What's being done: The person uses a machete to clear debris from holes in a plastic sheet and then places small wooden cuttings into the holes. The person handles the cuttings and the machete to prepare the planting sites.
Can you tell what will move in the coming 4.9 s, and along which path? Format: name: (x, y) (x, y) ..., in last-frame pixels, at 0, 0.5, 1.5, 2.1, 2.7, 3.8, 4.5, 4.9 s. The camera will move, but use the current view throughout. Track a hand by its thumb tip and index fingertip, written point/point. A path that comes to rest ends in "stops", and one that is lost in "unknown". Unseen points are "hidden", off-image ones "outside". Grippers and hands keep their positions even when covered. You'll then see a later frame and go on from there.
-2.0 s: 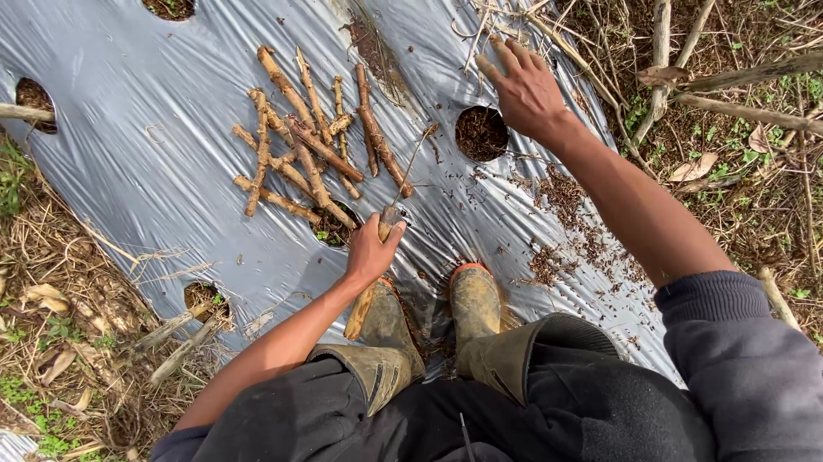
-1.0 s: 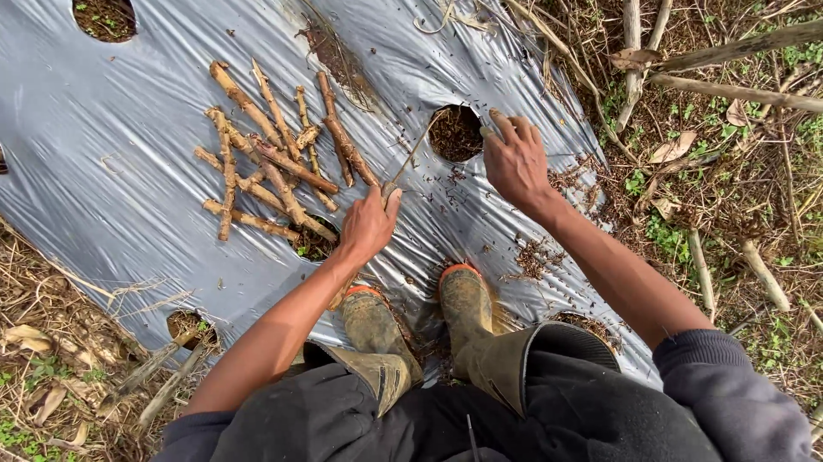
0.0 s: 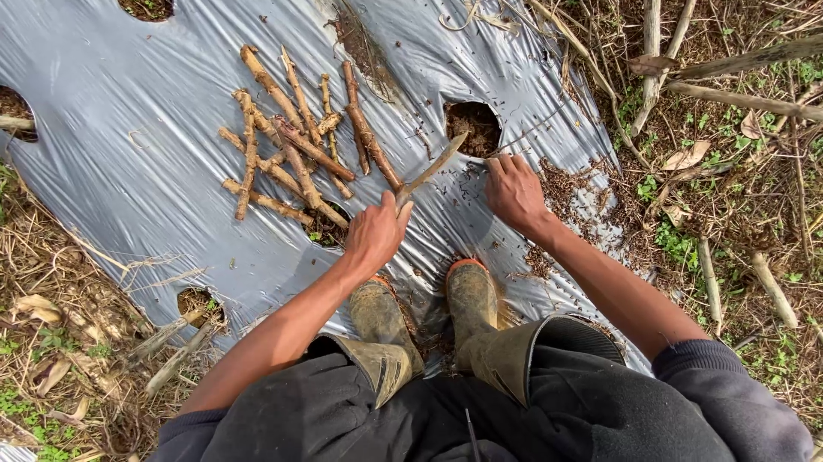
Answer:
curved machete with wooden handle: (404, 194) (404, 193) (442, 213) (441, 222) (430, 212) (448, 214) (444, 208) (444, 208)
left hand: (414, 209)/(398, 218) (412, 209)/(398, 216) (438, 210)/(441, 239) (446, 222)/(442, 245) (437, 218)/(434, 241) (463, 220)/(445, 237) (457, 211)/(444, 228) (453, 204)/(456, 229)
right hand: (493, 181)/(493, 173) (489, 187)/(486, 172) (455, 252)/(459, 239) stops

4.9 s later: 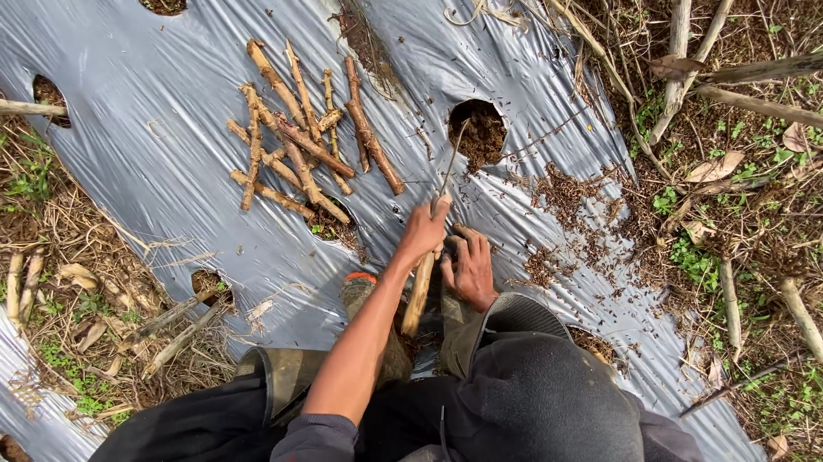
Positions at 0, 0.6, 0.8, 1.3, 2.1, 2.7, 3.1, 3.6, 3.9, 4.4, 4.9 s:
curved machete with wooden handle: (437, 208) (437, 206) (433, 202) (439, 205) (433, 188) (438, 184) (434, 199) (435, 200) (443, 194) (454, 205) (451, 209)
thick reddish-brown wooden cutting: (375, 149) (375, 149) (375, 149) (375, 149) (375, 149) (375, 149) (375, 149) (375, 149) (375, 149) (375, 149) (391, 120)
left hand: (446, 205)/(450, 230) (446, 207)/(439, 232) (447, 209)/(433, 223) (448, 214)/(436, 230) (452, 190)/(440, 207) (449, 184)/(444, 204) (449, 206)/(436, 223) (448, 212)/(438, 228) (450, 189)/(457, 208) (462, 213)/(453, 214) (459, 217)/(450, 220)
right hand: (447, 256)/(449, 242) (445, 255)/(450, 241) (445, 256)/(448, 241) (445, 256)/(448, 242) (445, 256)/(448, 243) (444, 256)/(448, 242) (445, 256)/(449, 241) (446, 257)/(449, 242) (447, 254)/(451, 240) (392, 143)/(405, 129) (394, 138)/(405, 132)

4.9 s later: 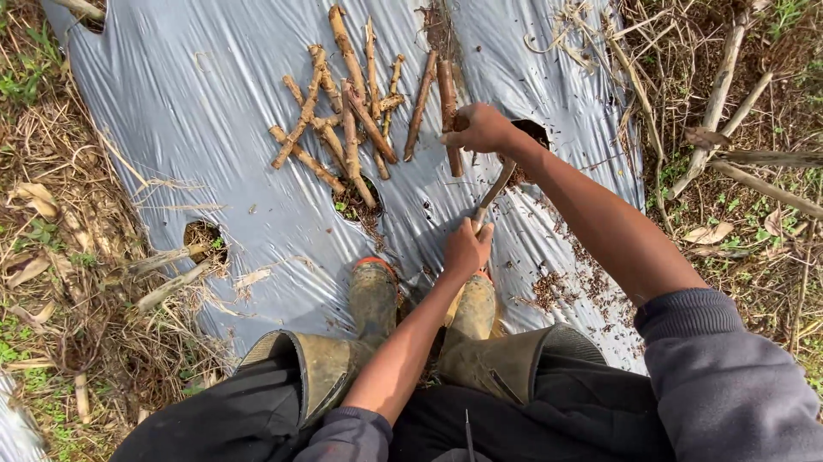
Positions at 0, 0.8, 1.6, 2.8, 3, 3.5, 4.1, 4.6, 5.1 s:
curved machete with wooden handle: (480, 218) (476, 233) (502, 152) (519, 129) (520, 133) (497, 139) (480, 174) (458, 226) (479, 233)
thick reddish-brown wooden cutting: (450, 119) (534, 138) (526, 134) (520, 138) (520, 139) (510, 135) stops
left hand: (488, 227)/(474, 229) (488, 236)/(479, 259) (511, 176)/(492, 170) (526, 154)/(506, 144) (522, 157)/(505, 158) (514, 168)/(493, 162) (491, 186)/(487, 210) (464, 223)/(457, 251) (486, 237)/(472, 257)
right hand: (446, 137)/(456, 134) (540, 139)/(555, 143) (514, 138)/(517, 123) (505, 137)/(509, 118) (508, 141)/(510, 125) (564, 140)/(567, 129) (514, 142)/(523, 131) (565, 188)/(565, 185) (632, 118)/(694, 90)

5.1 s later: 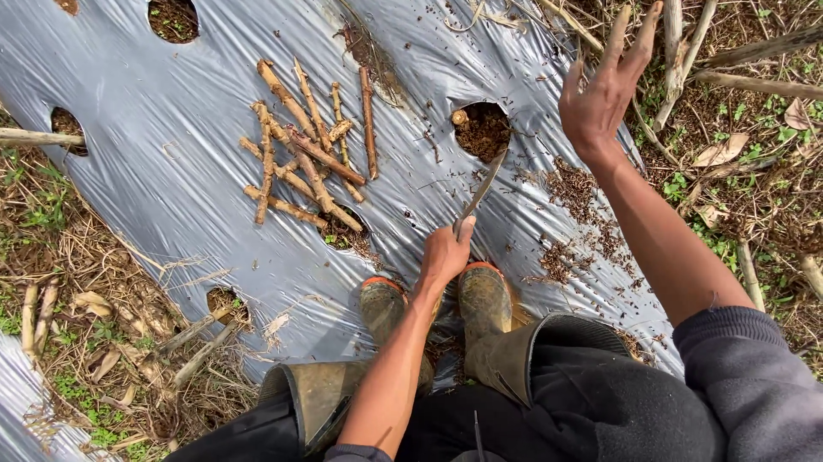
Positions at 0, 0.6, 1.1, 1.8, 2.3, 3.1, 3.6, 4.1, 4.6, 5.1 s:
curved machete with wooden handle: (462, 223) (444, 217) (454, 229) (474, 222) (455, 220) (415, 201) (414, 215) (404, 203) (399, 204) (393, 194)
left hand: (470, 225)/(460, 250) (450, 220)/(449, 243) (449, 225)/(451, 255) (482, 228)/(470, 242) (453, 220)/(455, 246) (439, 207)/(411, 226) (434, 220)/(404, 222) (424, 205)/(395, 218) (406, 210)/(386, 224) (405, 197)/(384, 217)
right hand: (583, 57)/(630, 7) (509, 134)/(507, 118) (524, 141)/(523, 141) (546, 120)/(534, 115) (522, 151)/(517, 145) (526, 158)/(514, 141) (538, 142)/(527, 139) (505, 160)/(511, 130) (489, 147)/(500, 114) (483, 131)/(483, 118)

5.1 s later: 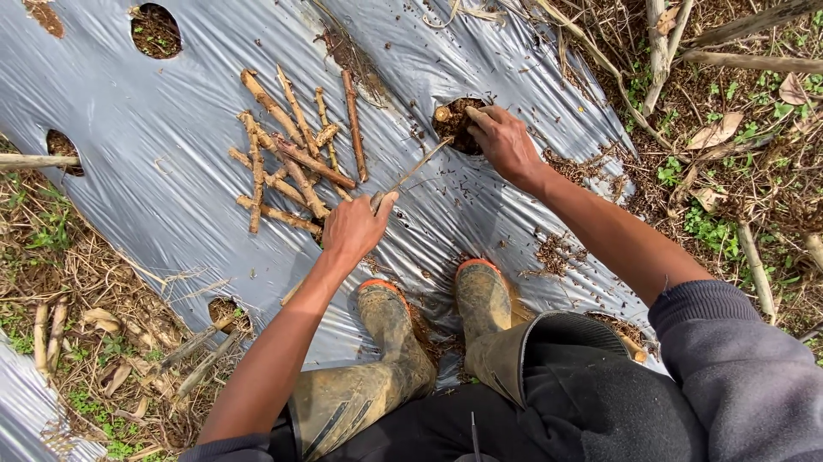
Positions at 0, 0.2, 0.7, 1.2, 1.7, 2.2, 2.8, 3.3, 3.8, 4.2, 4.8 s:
curved machete with wooden handle: (382, 199) (368, 204) (331, 262) (352, 288) stops
left hand: (394, 202)/(375, 222) (386, 203)/(361, 220) (347, 266)/(321, 286) (373, 291)/(346, 310) stops
right hand: (470, 129)/(470, 116) (468, 129)/(465, 122) (493, 132)/(491, 108) (482, 144)/(481, 134) (492, 151)/(502, 130) (481, 147)/(487, 140) (475, 141)/(472, 116) (476, 148)/(482, 133) (478, 131)/(479, 109) (473, 124)/(476, 103) (474, 133)/(464, 104)

